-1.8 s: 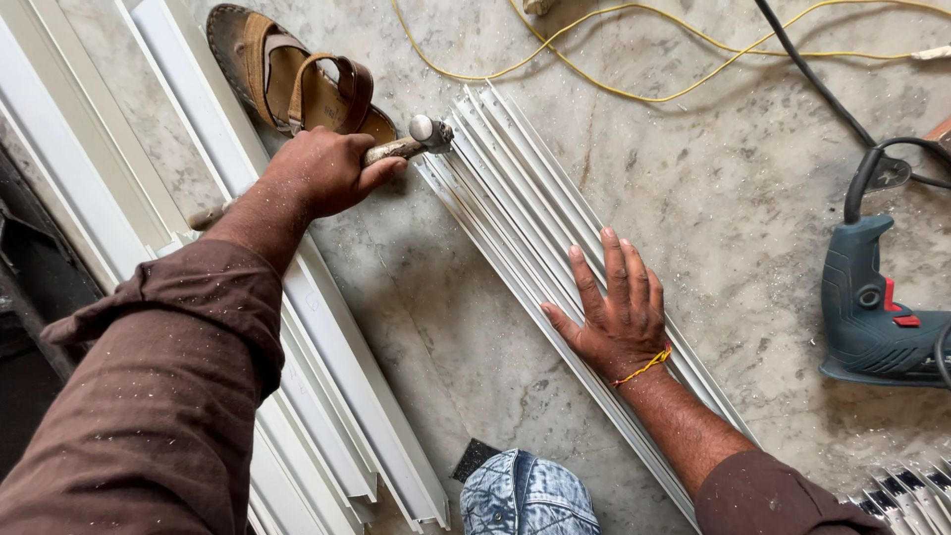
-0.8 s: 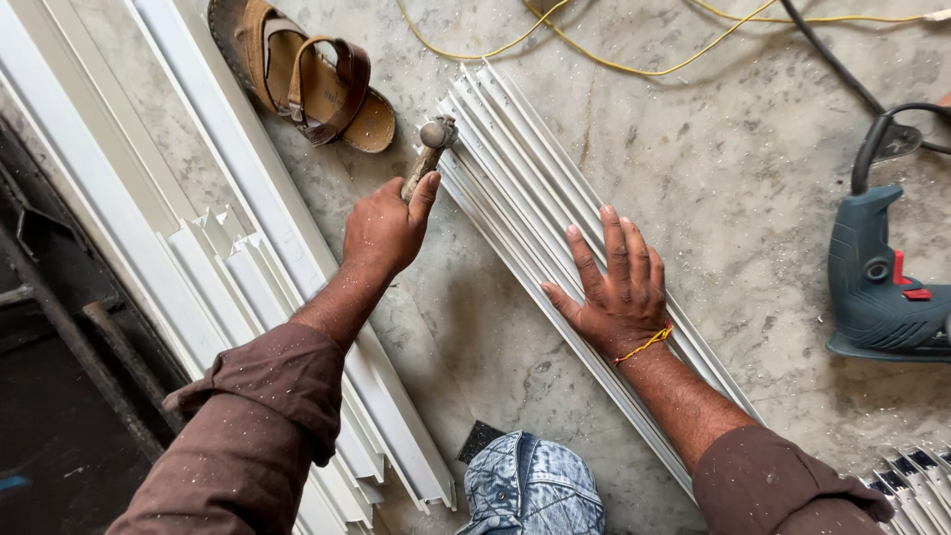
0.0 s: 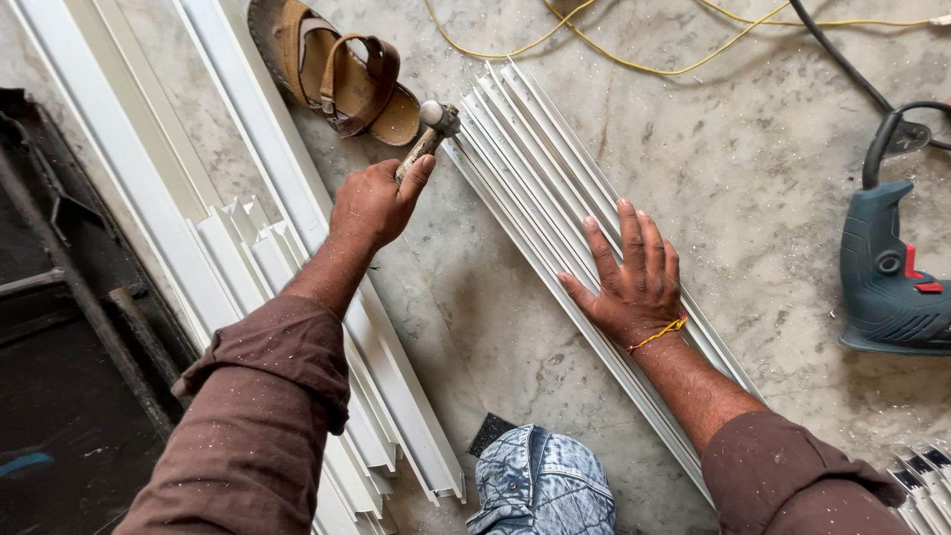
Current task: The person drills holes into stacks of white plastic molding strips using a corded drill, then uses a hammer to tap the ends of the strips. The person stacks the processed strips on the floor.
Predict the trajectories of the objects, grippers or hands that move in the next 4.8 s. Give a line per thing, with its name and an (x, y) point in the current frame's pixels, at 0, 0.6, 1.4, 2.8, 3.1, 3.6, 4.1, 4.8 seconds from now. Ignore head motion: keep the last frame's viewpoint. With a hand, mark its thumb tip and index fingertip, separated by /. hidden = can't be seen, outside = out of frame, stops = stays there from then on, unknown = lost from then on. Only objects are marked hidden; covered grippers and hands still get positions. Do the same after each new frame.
hammer with wooden handle: (406, 168) (362, 145) (411, 178) (390, 159) (387, 161) (391, 169) (399, 185) (381, 171)
left hand: (430, 161)/(405, 187) (413, 152)/(378, 149) (437, 168)/(411, 186) (424, 167)/(394, 164) (426, 164)/(393, 173) (418, 151)/(400, 180) (422, 180)/(399, 212) (417, 180)/(386, 173)
right hand: (566, 278)/(589, 220) (565, 277)/(589, 219) (544, 316)/(545, 260) (561, 305)/(542, 260) (561, 304)/(542, 259) (561, 306)/(544, 258) stops

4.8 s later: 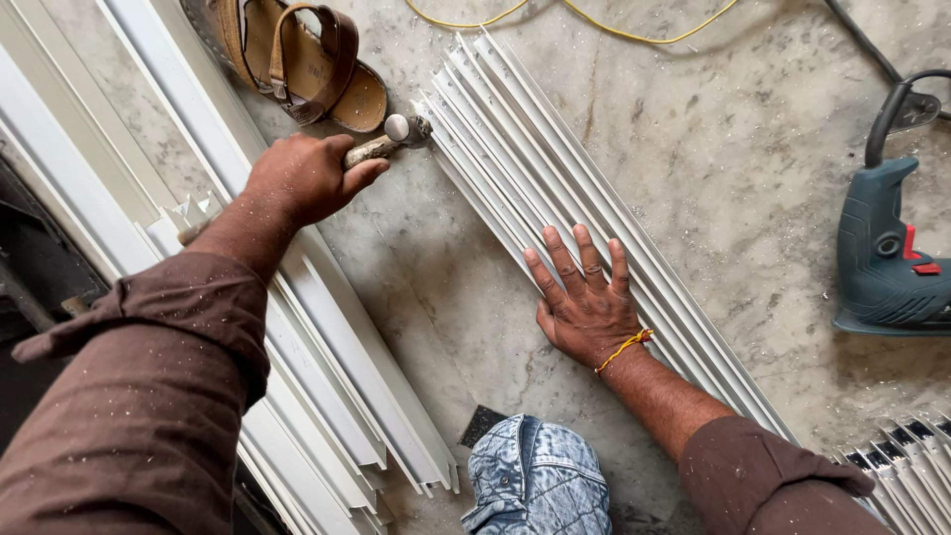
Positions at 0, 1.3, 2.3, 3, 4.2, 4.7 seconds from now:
hammer with wooden handle: (345, 159) (366, 173) (389, 193) (640, 276) (534, 151) (572, 100)
left hand: (386, 168)/(351, 160) (394, 162)/(374, 198) (417, 196)/(384, 210) (623, 247)/(632, 220) (596, 207)/(580, 140) (605, 215)/(583, 145)
right hand: (544, 300)/(527, 250) (546, 298)/(528, 250) (542, 299)/(527, 248) (634, 345)/(631, 299) (571, 191)/(558, 147) (589, 146)/(580, 115)

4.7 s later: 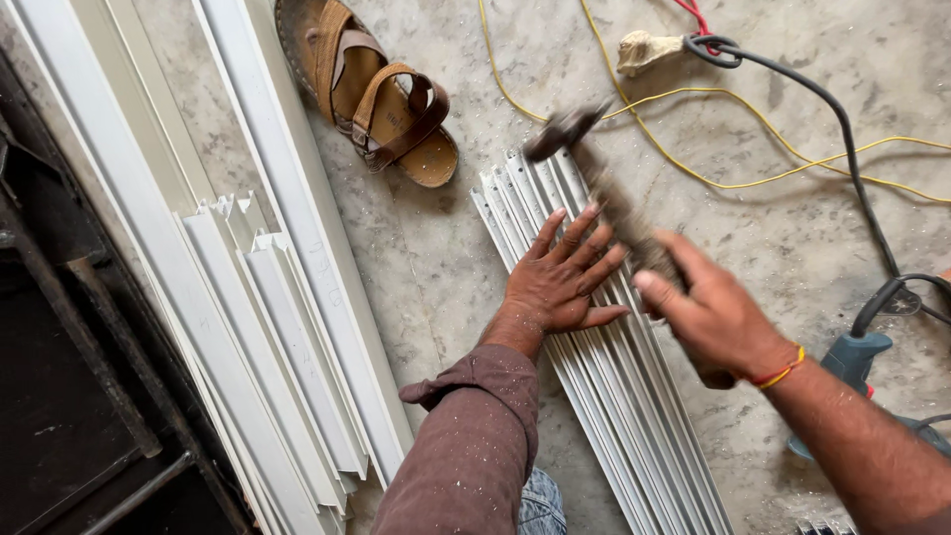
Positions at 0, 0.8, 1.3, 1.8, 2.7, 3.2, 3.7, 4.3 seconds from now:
hammer with wooden handle: (632, 230) (632, 224) (629, 200) (623, 230) (637, 232) (591, 235) (690, 305) hidden
right hand: (637, 278)/(634, 242) (622, 236)/(639, 168) (642, 257)/(651, 192) (649, 275)/(628, 230) (663, 280)/(644, 235) (625, 275)/(592, 237) (681, 364)/(715, 300) (901, 242)/outside

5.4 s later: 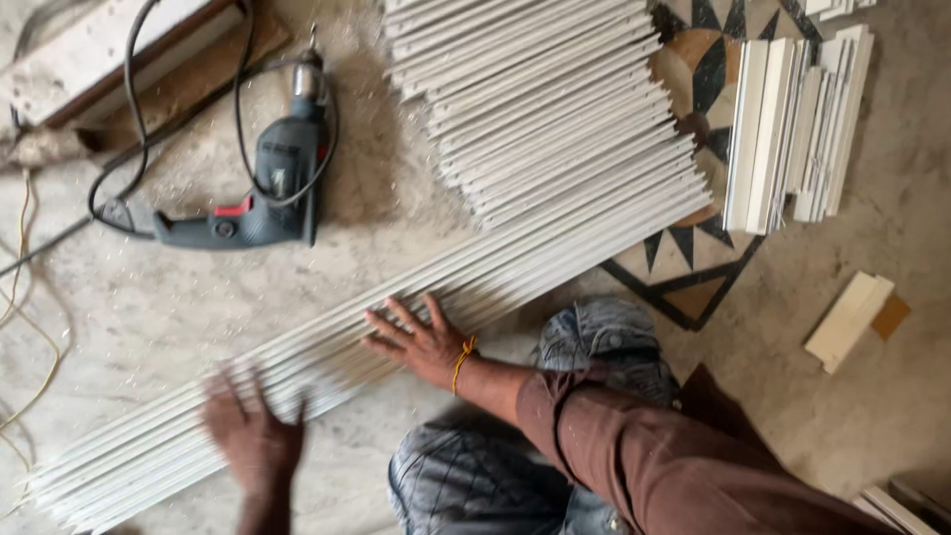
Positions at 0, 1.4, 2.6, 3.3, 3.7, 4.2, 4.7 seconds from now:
bundle of long white molding strips: (379, 334) (470, 282) (474, 311) (476, 310) (468, 322) (481, 306) (482, 308)
left hand: (311, 393)/(252, 357) (526, 324)/(525, 308) (555, 306)/(559, 266) (564, 300)/(552, 262) (565, 301)/(534, 262) (573, 287)/(544, 254) (561, 260)/(535, 242)
right hand: (408, 339)/(357, 332) (714, 210)/(702, 202) (690, 189)/(684, 192) (678, 179)/(674, 178) (696, 173)/(685, 173) (681, 177)/(677, 157) (697, 167)/(679, 162)

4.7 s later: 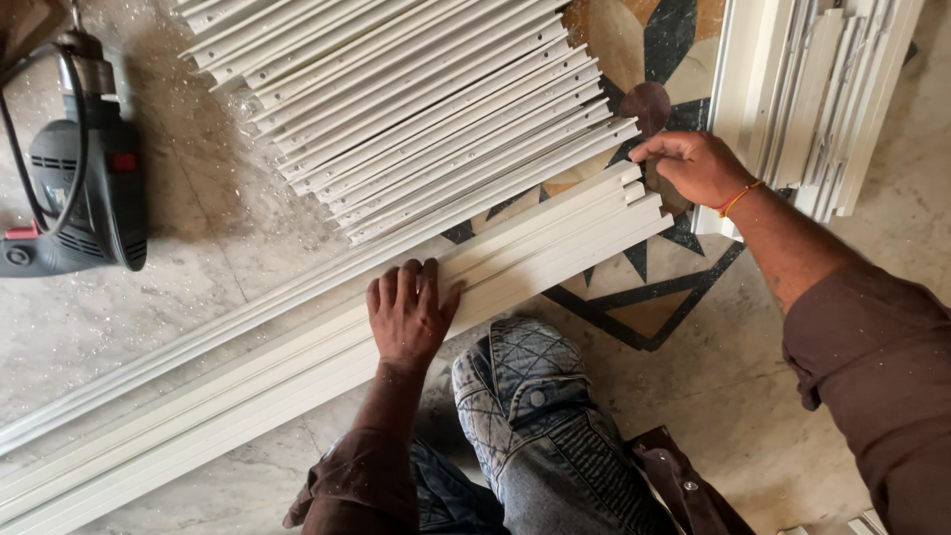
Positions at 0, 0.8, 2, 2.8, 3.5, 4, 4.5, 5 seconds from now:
bundle of long white molding strips: (349, 345) (333, 360) stops
short white molding strip: (483, 190) (526, 214) (500, 204) stops
short white molding strip: hidden (468, 150) (468, 150) (458, 138) (479, 178) stops
short white molding strip: hidden (451, 125) (451, 125) (451, 125) (442, 163) (471, 167) stops
short white molding strip: hidden hidden hidden (416, 89) (416, 89) (416, 89) (416, 89) (448, 143)
left hand: (463, 282)/(430, 260) (417, 286)/(389, 269) (467, 240)/(445, 217) (487, 215)/(462, 207) (491, 218)/(456, 193) (491, 215)/(453, 171) stops
right hand: (660, 159)/(639, 153) (660, 152)/(643, 141) (606, 132)/(602, 102) (592, 98)/(597, 86) (552, 130)/(544, 106) (597, 112)/(572, 108) (610, 80)/(613, 71) (541, 110)/(532, 89)

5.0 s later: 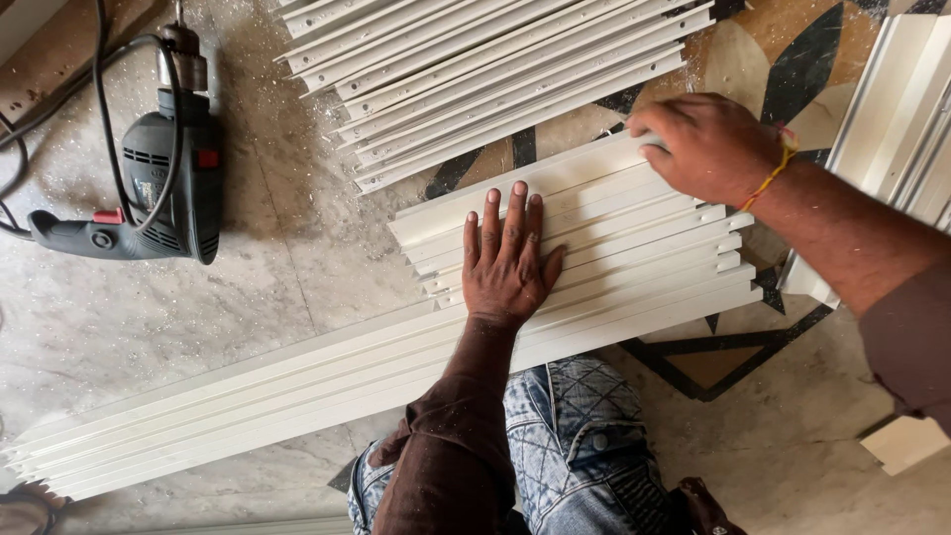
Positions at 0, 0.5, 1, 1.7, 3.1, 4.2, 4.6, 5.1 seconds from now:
short white molding strip: (520, 123) (522, 132) (522, 173) (554, 171) hidden hidden hidden hidden
short white molding strip: (517, 108) (517, 108) (517, 108) (539, 125) hidden hidden hidden hidden
short white molding strip: hidden hidden hidden (513, 53) (524, 124) (529, 130) stops
short white molding strip: hidden hidden hidden hidden (526, 46) (511, 70) (517, 115) (517, 115)
short white molding strip: hidden hidden hidden hidden (518, 26) (518, 26) (535, 95) (540, 111)
left hand: (562, 251)/(536, 199) (564, 249)/(532, 195) (560, 250)/(528, 197) (564, 220)/(522, 165) (566, 221)/(526, 161) (548, 193)/(496, 135) stops
right hand: (636, 148)/(630, 125) (609, 185)/(610, 119) (601, 157)/(598, 128) (598, 169)/(595, 109) (577, 121)/(580, 76) (570, 129)/(560, 69) (557, 102)/(555, 70) (550, 122)/(539, 42)

